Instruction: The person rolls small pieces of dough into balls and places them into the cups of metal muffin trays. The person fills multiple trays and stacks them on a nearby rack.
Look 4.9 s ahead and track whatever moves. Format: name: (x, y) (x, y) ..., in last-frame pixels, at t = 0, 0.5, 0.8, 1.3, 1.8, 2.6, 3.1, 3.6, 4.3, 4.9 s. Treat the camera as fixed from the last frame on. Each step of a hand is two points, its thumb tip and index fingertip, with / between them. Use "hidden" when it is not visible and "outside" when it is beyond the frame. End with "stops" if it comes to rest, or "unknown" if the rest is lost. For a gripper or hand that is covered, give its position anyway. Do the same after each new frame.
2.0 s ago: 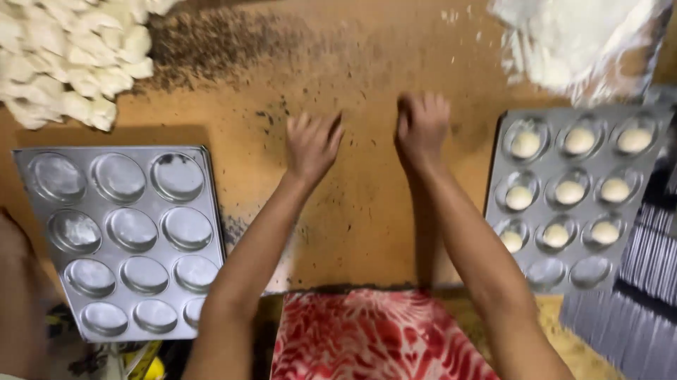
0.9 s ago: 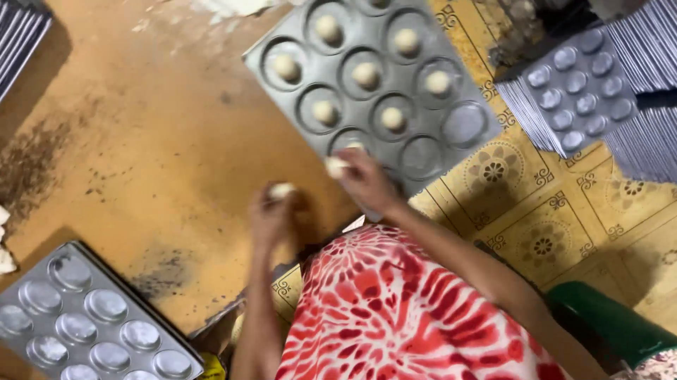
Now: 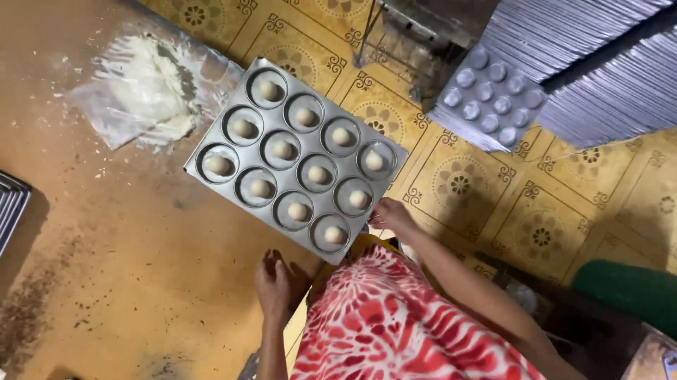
metal muffin tray: (297, 160) (300, 165) (355, 138) (458, 29) outside outside stops
metal muffin tray: hidden hidden hidden outside outside outside outside outside (309, 189) (298, 159)
small dough ball: (359, 198) (377, 186) (447, 145) (495, 56) (488, 11) (479, 11) (479, 11) (479, 11) (479, 11) hidden
small dough ball: (373, 160) (392, 140) (460, 102) (533, 35) (517, 4) (509, 1) (509, 1) (509, 1) (509, 1) hidden
left hand: (278, 263)/(270, 251) (332, 218)/(316, 214) (382, 190)/(372, 184) (446, 98)/(440, 96) (453, 15)/(444, 16) (509, 53)/(494, 59) (472, 107)/(459, 108) (464, 161)/(450, 161) (341, 303)/(331, 298) (285, 284)/(286, 270)
right hand: (376, 211)/(374, 206) (395, 188)/(385, 178) (480, 139)/(464, 131) (529, 44)/(522, 38) (529, 2)/outside outside outside (644, 20)/(644, 1) (360, 163)/(368, 173) (274, 162)/(259, 146)

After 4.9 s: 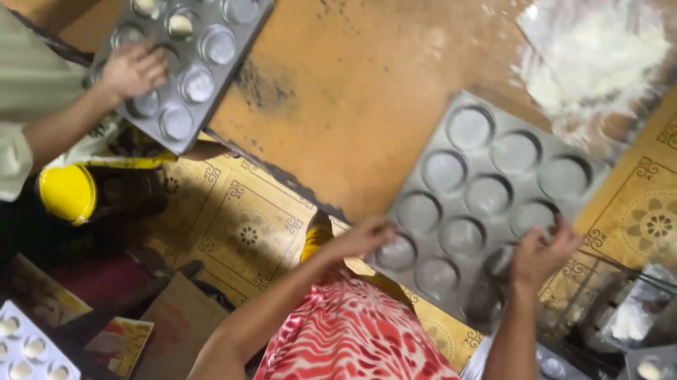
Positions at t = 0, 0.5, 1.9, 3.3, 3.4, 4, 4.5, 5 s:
left hand: (395, 240)/(402, 234) outside outside (298, 80)/(295, 70) (299, 80)/(298, 71) (340, 43)/(332, 20) (345, 21)/(342, 3) (353, 16)/outside
right hand: (536, 231)/(557, 215) (346, 41)/(367, 21) (357, 21)/(372, 9) (343, 116)/(345, 119) (348, 122)/(349, 122) (380, 75)/(384, 68) (387, 28)/(384, 27) (388, 15)/(386, 15)

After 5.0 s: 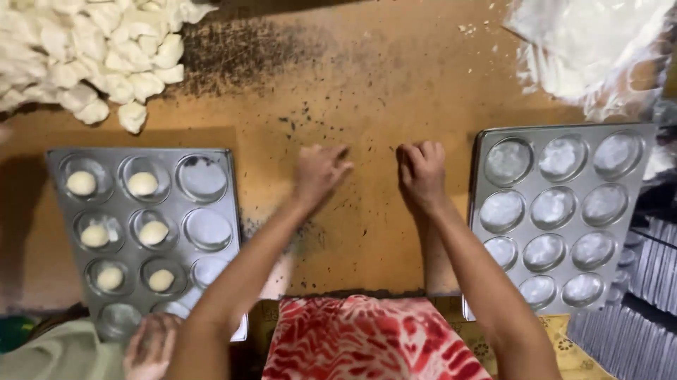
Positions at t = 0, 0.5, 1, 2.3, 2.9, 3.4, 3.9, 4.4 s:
small dough ball: hidden hidden (528, 158) (514, 162) stops
small dough ball: hidden (413, 145) (567, 153) stops
left hand: (360, 158)/(353, 137) (376, 184)/(381, 166) (527, 177)/(528, 164) (279, 199)/(261, 188) (349, 272)/(337, 254) (348, 244)/(329, 227) (352, 213)/(338, 194) (351, 163)/(346, 145)
right hand: (401, 144)/(400, 145) (437, 166)/(433, 161) (600, 190)/(609, 183) (370, 222)/(377, 203) (417, 271)/(418, 262) (417, 246)/(418, 240) (416, 221)/(415, 219) (413, 153)/(413, 155)

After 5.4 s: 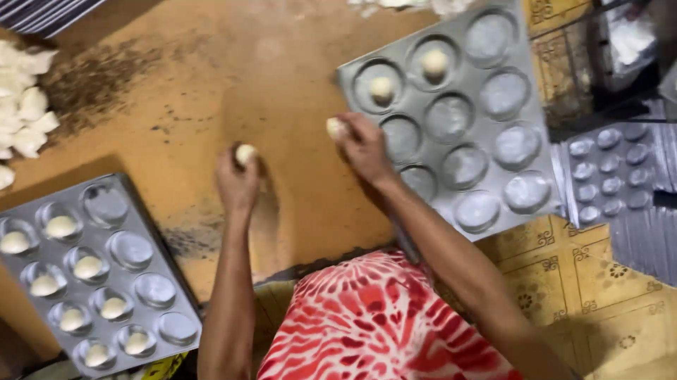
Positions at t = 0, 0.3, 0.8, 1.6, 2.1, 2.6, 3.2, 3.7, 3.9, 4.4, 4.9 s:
small dough ball: (245, 154) (401, 142) stops
small dough ball: (335, 128) (485, 42) (487, 55) stops
left hand: (261, 162)/(252, 144) (408, 146)/(405, 128) (255, 209)/(252, 198) outside (226, 306)/(208, 288) (237, 278)/(222, 261) (221, 237)/(219, 225) (212, 197)/(199, 187) (217, 197)/(205, 182) (199, 144)/(196, 131) (217, 116)/(210, 107)
right hand: (339, 129)/(337, 117) (492, 60)/(498, 40) (276, 174)/(271, 165) (203, 167)/(197, 140) (285, 252)/(280, 236) (306, 251)/(302, 240) (307, 208)/(303, 200) (287, 177)/(282, 169) (275, 180)/(273, 178) (246, 125)/(242, 125) (255, 108)/(242, 101)

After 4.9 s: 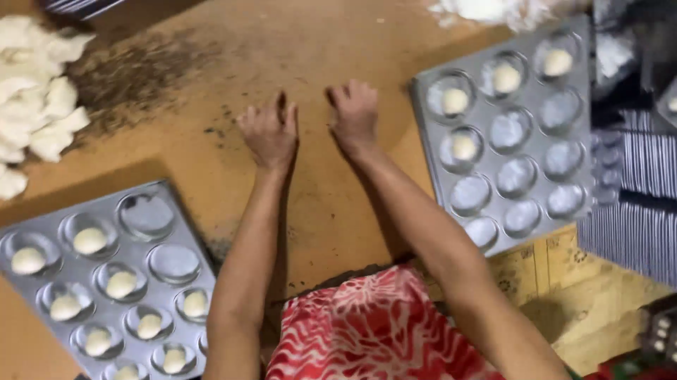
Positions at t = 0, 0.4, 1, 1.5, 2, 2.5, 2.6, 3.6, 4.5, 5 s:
small dough ball: hidden (295, 165) (416, 148) (517, 134) stops
small dough ball: hidden (381, 148) (557, 104) (565, 114) stops
small dough ball: hidden hidden hidden hidden hidden (18, 168) outside hidden hidden hidden
left hand: (297, 116)/(293, 106) (345, 170)/(342, 154) (554, 156)/(564, 120) (263, 235)/(265, 221) outside outside outside (296, 302)/(292, 293) (295, 267)/(282, 250) (282, 215)/(270, 202)
right hand: (339, 109)/(332, 102) (429, 156)/(427, 146) (600, 120)/(614, 106) (442, 164)/(472, 143) (281, 167)/(288, 139) (286, 163)/(287, 134) (284, 164)/(285, 135) (398, 276)/(398, 265) (373, 237)/(369, 230) (360, 192)/(359, 189)

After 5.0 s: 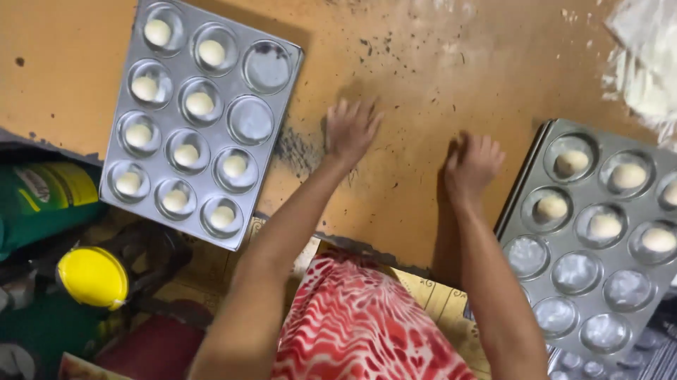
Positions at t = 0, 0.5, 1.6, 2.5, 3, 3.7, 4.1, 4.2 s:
small dough ball: hidden hidden (477, 121) (577, 284) stops
small dough piece: hidden hidden hidden hidden outside (362, 204) (373, 240) (373, 240)
left hand: (379, 130)/(376, 116) (420, 87)/(412, 66) (440, 121)/(449, 114) (460, 234)/(462, 216) outside (371, 210)/(375, 181) (358, 244)/(364, 229) (363, 250)/(371, 237)
right hand: (454, 159)/(457, 154) (476, 97)/(477, 95) (495, 132)/(499, 125) (507, 239)/(509, 229) (411, 109)/(430, 87) (375, 194)/(379, 173) (396, 257)/(407, 240) (372, 258)/(379, 238)

